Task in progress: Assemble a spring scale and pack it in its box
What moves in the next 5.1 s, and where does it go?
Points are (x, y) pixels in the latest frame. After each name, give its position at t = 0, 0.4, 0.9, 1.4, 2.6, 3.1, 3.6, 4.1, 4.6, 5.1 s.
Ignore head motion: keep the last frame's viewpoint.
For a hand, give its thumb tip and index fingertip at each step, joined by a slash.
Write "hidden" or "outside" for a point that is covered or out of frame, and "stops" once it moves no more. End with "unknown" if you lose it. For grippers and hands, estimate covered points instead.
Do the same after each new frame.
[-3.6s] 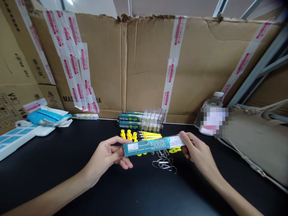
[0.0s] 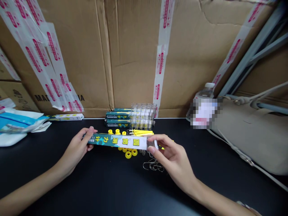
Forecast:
teal and white long carton: (118, 141) (118, 141) (118, 141) (118, 141) (125, 138) (130, 138) (129, 138) (129, 138) (135, 145) (128, 151)
left hand: (97, 127)/(97, 133) (95, 127)/(97, 132) (96, 128)/(97, 132) (96, 128)/(97, 132) (103, 140)/(103, 129) (101, 140)/(107, 129) (95, 142)/(107, 133) (105, 146)/(105, 137) (103, 167)/(117, 146) (105, 153)/(113, 138)
right hand: (151, 145)/(149, 143) (151, 142)/(151, 131) (149, 145)/(153, 143) (149, 143)/(151, 140) (156, 137)/(157, 141) (155, 135)/(160, 135) (157, 130)/(157, 121) (157, 132)/(157, 126) (163, 127)/(160, 121) (156, 134)/(156, 127)

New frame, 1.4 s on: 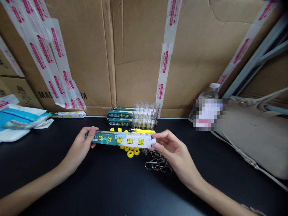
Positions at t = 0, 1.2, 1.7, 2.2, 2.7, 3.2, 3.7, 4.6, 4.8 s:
teal and white long carton: (121, 140) (128, 137) (133, 137) (132, 138) (132, 137) (138, 144) (131, 150) (85, 123) (93, 129)
left hand: (98, 126)/(99, 130) (106, 139)/(106, 128) (104, 138)/(110, 128) (98, 140)/(109, 131) (108, 145)/(107, 136) (106, 165)/(120, 145) (108, 152)/(116, 136) (86, 122)/(88, 117) (91, 127)/(90, 121)
right hand: (153, 143)/(154, 140) (160, 137)/(161, 140) (159, 135)/(164, 135) (161, 130)/(161, 121) (160, 131)/(161, 126) (167, 127)/(164, 120) (160, 134)/(159, 126) (157, 141)/(157, 135) (156, 146)/(155, 141)

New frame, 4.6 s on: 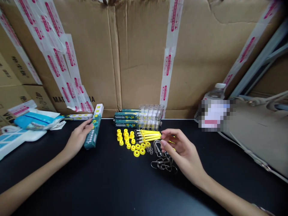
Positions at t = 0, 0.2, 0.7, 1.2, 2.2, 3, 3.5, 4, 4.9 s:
teal and white long carton: (94, 124) (102, 130) (103, 134) (104, 134) (75, 116) (80, 142) (96, 147) (105, 143) (111, 137)
left hand: (96, 123)/(97, 118) (101, 128)/(99, 123) (107, 134)/(101, 124) (99, 161)/(108, 127) (56, 127)/(63, 118) (67, 115)/(68, 126) (91, 125)/(91, 125) (102, 122)/(101, 120) (106, 119)/(105, 116)
right hand: (163, 141)/(162, 135) (162, 145)/(161, 141) (160, 149)/(158, 150) (160, 155)/(156, 158) (159, 159)/(155, 165) (159, 165)/(154, 170) (158, 167)/(152, 171) (149, 184)/(141, 191) (119, 153)/(117, 153)

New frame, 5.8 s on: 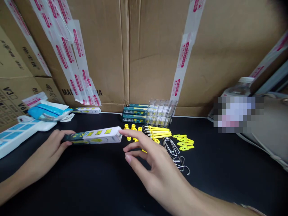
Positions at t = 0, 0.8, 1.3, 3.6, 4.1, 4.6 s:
teal and white long carton: (92, 136) (105, 125) (113, 127) (109, 125) stops
left hand: (70, 139)/(73, 135) (103, 145)/(97, 135) (115, 149)/(113, 127) unknown
right hand: (131, 157)/(119, 134) (166, 165)/(153, 163) (183, 146)/(173, 147) unknown

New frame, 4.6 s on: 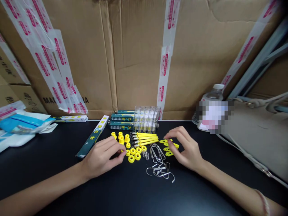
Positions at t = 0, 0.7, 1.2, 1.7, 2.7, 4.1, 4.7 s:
yellow rod with metal spring: (147, 143) (147, 143) (147, 143) (147, 143) (147, 143) (132, 147) (116, 139)
left hand: (124, 150)/(125, 153) (119, 148)/(119, 158) (112, 146)/(125, 145) (116, 149)/(123, 149) (114, 147)/(128, 138) (135, 159)/(138, 153) (120, 137)/(124, 144)
right hand: (170, 141)/(166, 141) (171, 135)/(169, 135) (166, 136)/(171, 145) (167, 135)/(173, 144) (160, 135)/(156, 135) (146, 153)/(144, 153) (139, 162)/(136, 154)

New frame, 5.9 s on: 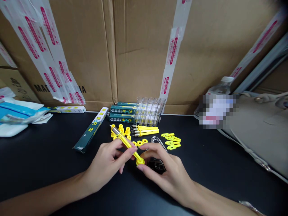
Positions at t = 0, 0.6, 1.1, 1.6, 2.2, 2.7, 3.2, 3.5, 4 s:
yellow rod with metal spring: (127, 144) (125, 143) (129, 153) (130, 153) (127, 149) (128, 150) (124, 144) (119, 139) (118, 137)
yellow plastic ring cap: (140, 162) (142, 156) (143, 158) (142, 163) (143, 159) (141, 157) (135, 148) (129, 143) (126, 142)
left hand: (135, 147)/(134, 150) (132, 146)/(133, 149) (139, 156)/(143, 157) (139, 159)/(140, 159) (138, 152)/(133, 154) (141, 158)/(138, 158) (138, 147)/(130, 146) (132, 137)/(129, 140) (130, 135)/(127, 139)
right hand: (140, 167)/(140, 149) (143, 161)/(138, 153) (141, 165)/(142, 154) (137, 174)/(144, 154) (139, 169)/(149, 165) (141, 164)/(143, 151) (147, 159)/(149, 151) (170, 138)/(167, 141) (152, 175)/(150, 163)

